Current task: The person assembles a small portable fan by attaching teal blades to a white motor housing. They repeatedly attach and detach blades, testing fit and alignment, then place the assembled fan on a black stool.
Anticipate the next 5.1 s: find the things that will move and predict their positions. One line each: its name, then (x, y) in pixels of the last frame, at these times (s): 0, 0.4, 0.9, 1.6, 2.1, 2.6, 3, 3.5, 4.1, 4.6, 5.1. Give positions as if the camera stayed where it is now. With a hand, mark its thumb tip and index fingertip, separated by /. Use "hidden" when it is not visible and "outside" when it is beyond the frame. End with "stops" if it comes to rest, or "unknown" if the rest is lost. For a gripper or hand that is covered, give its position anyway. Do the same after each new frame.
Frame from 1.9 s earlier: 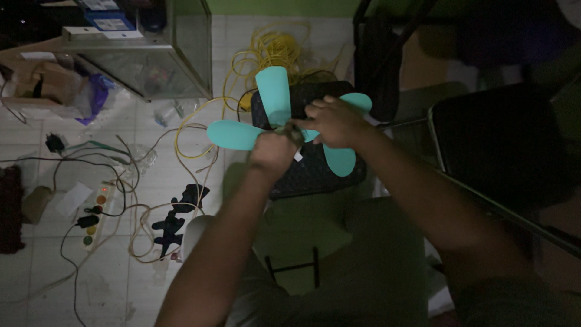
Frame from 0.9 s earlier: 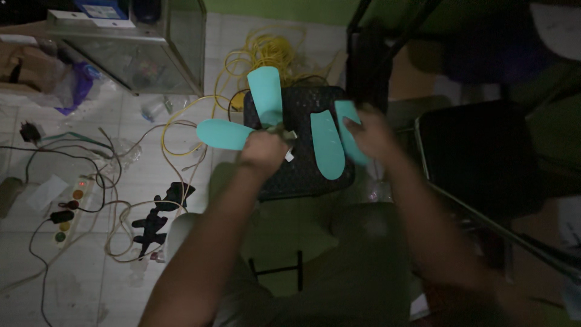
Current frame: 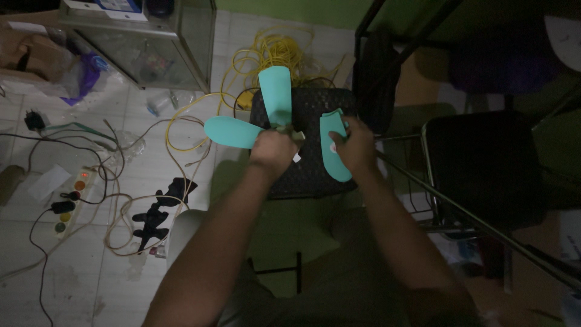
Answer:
white fan motor housing with clip arm: (290, 144) (290, 143) (290, 140) (295, 151) (286, 152) (292, 149) (290, 149) (292, 152) (296, 158) (293, 169) (284, 170)
teal fan blade: (276, 93) (275, 94) (274, 90) (285, 98) (300, 92) (307, 90) (341, 129) (334, 143) (332, 147) (340, 142) (340, 142)
teal fan blade: (231, 132) (231, 132) (231, 130) (246, 128) (241, 134) (243, 132) (242, 131) (242, 128) (257, 121) (285, 116) (296, 121)
left hand: (284, 152)/(282, 147) (281, 152)/(285, 147) (278, 152)/(296, 138) (293, 172)/(297, 148) (300, 160)/(284, 145) (301, 160)/(282, 147) (299, 161)/(281, 147) (300, 163)/(284, 147) (295, 174)/(287, 153) (290, 185)/(283, 144) (301, 183)/(257, 148)
right hand: (332, 136)/(342, 122) (332, 137)/(344, 122) (335, 133)/(349, 122) (286, 113)/(289, 114) (300, 103)/(301, 108) (316, 107)/(318, 106) (360, 124)/(351, 121) (336, 136)/(338, 128) (329, 140)/(330, 132) (300, 156)/(298, 152) (294, 158)/(297, 148)

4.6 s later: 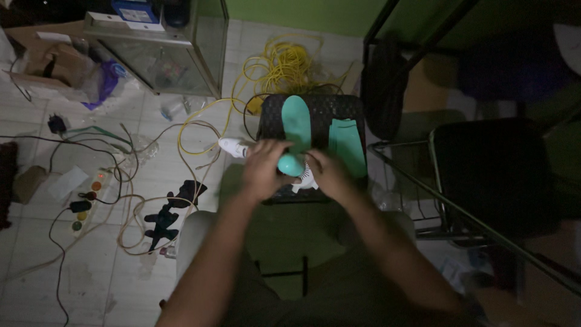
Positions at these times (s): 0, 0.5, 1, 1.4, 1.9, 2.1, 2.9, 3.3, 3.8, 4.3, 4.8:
white fan motor housing with clip arm: (301, 174) (293, 175) (290, 182) (285, 184) (284, 187) (289, 189) (293, 190) (294, 194) (280, 190) (277, 183) (277, 183)
teal fan blade: (296, 123) (306, 128) (308, 129) (310, 124) (316, 132) (328, 138) (328, 142) (360, 119) (376, 113) (347, 150) (340, 151)
left hand: (299, 190)/(293, 150) (309, 188)/(268, 153) (307, 194)/(271, 160) (307, 192)/(273, 172) (310, 200)/(280, 176) (315, 203)/(287, 179) (318, 209)/(297, 184) (322, 218)/(304, 193) (312, 219)/(292, 191) (305, 212)/(287, 186) (307, 214)/(290, 187)
right hand: (308, 163)/(306, 158) (303, 164)/(305, 155) (300, 150)/(303, 148) (301, 149)/(299, 145) (310, 144)/(309, 136) (320, 145)/(320, 137) (323, 149)/(323, 143) (349, 133)/(356, 121) (370, 128)/(372, 123) (353, 144)/(357, 140) (365, 154)/(345, 143)

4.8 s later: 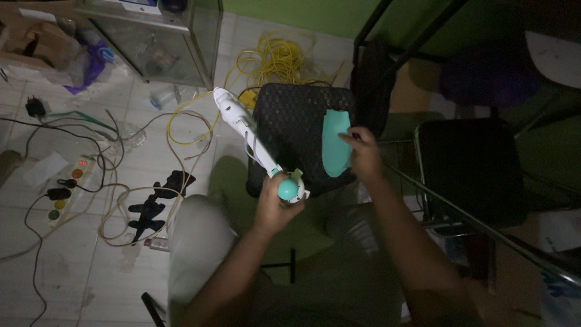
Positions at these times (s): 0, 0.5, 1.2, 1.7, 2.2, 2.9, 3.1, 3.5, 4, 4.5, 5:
white fan motor housing with clip arm: (275, 172) (281, 178) (306, 222) (306, 143) (306, 131) (318, 126) (318, 98) (308, 63) (305, 59) stops
teal fan blade: (336, 143) (355, 134) stops
left hand: (304, 202)/(288, 175) (315, 209)/(282, 172) (321, 238)/(293, 167) (319, 187)/(298, 100) (326, 155)/(299, 69) (341, 139)/(322, 77) (337, 100)/(327, 64) (322, 19)/(323, 16) (301, 23)/(305, 23) (294, 96)/(281, 75) (298, 140)/(281, 106)
right hand: (359, 146)/(341, 135) (300, 183)/(296, 151) (282, 184)/(277, 159) (292, 145)/(284, 131) (290, 117)/(279, 106) (325, 106)/(300, 105) (298, 115)/(297, 97) (290, 109)/(294, 95) (289, 107)/(301, 83) (293, 98)/(303, 73) (303, 84)/(303, 66)

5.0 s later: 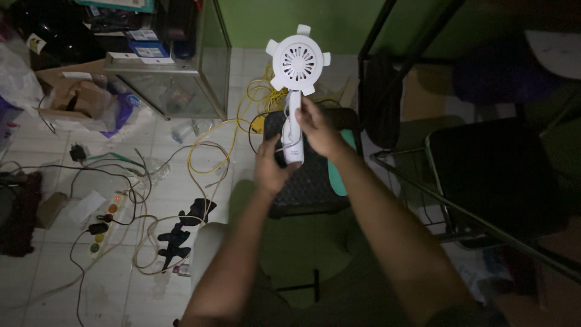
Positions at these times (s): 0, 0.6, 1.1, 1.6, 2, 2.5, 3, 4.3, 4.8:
white fan motor housing with clip arm: (296, 87) (297, 89) (298, 87) (297, 85) (287, 89) (294, 88) (294, 88) (284, 91) (284, 91)
teal fan blade: (340, 168) (340, 168) (340, 168) (340, 168) (340, 168) (340, 168) (342, 162) (307, 198) (317, 190)
left hand: (298, 166)/(277, 136) (304, 166)/(274, 132) (307, 160)/(276, 125) (302, 157)/(276, 122) (302, 155)/(280, 121) (307, 157)/(277, 122) (306, 160)/(276, 125) (305, 193)/(315, 190) (296, 199)/(299, 192)
right hand: (295, 114)/(294, 97) (294, 120)/(305, 95) (298, 126)/(311, 93) (295, 134)/(304, 94) (296, 151)/(293, 115) (305, 155)/(308, 113) (341, 151)/(358, 119) (316, 203)/(327, 198) (332, 191)/(338, 184)

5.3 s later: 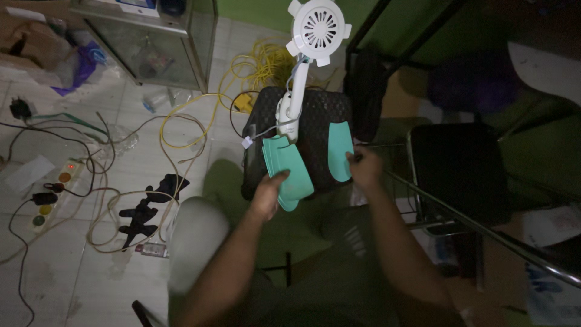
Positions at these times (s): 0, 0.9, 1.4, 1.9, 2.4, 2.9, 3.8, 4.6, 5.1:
teal fan blade: (290, 171) (311, 167) (316, 152) (319, 146) stops
teal fan blade with round sticker: hidden (281, 170) (280, 172) (286, 170) (291, 166) (292, 159) (277, 164) stops
teal fan blade: hidden hidden hidden hidden (254, 166) (268, 168) (329, 150) (330, 108) (325, 108)
teal fan blade: hidden hidden hidden hidden hidden hidden (303, 183) (312, 181) (315, 183)
left hand: (285, 173)/(287, 173) (288, 176)/(290, 172) (277, 168)/(282, 167) (284, 171)/(288, 166) (261, 163)/(267, 159) (263, 168)/(259, 170) (301, 179)/(302, 172) (310, 182)/(308, 180) (311, 183)/(311, 182)
right hand: (349, 159)/(355, 153) (318, 178)/(324, 174) (321, 160)/(331, 148) (308, 168)/(311, 163) (301, 178)/(303, 172) (301, 167)/(299, 156) (343, 156)/(347, 152) (341, 101)/(342, 96) (335, 104)/(336, 94)

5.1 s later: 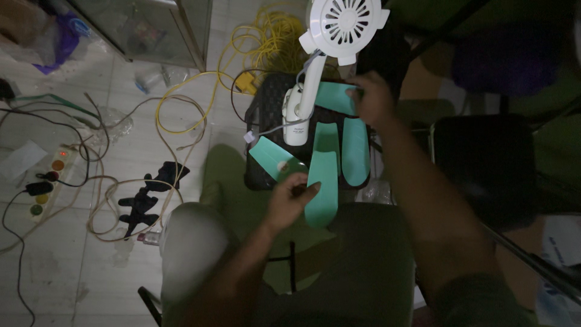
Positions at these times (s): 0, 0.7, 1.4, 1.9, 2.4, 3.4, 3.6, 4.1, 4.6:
white fan motor housing with clip arm: (320, 55) (320, 55) (320, 55) (320, 55) (329, 46) (324, 47) stops
teal fan blade: (322, 188) (317, 187) (342, 179) (419, 77) (423, 27) (414, 23) (412, 22) (419, 18) (414, 16)
left hand: (317, 189)/(317, 186) (308, 184)/(310, 182) (302, 150)/(296, 141) (357, 37)/outside (340, 54)/outside (344, 51)/(388, 2) (343, 53)/(386, 3) (342, 55)/(384, 6) (343, 46)/(386, 4)
right hand: (349, 94)/(350, 82) (337, 170)/(338, 160) (345, 187)/(345, 176) (431, 76)/(438, 61) (435, 27)/(442, 9) (422, 23)/(426, 3) (421, 23)/(425, 4) (426, 16)/outside (424, 14)/outside

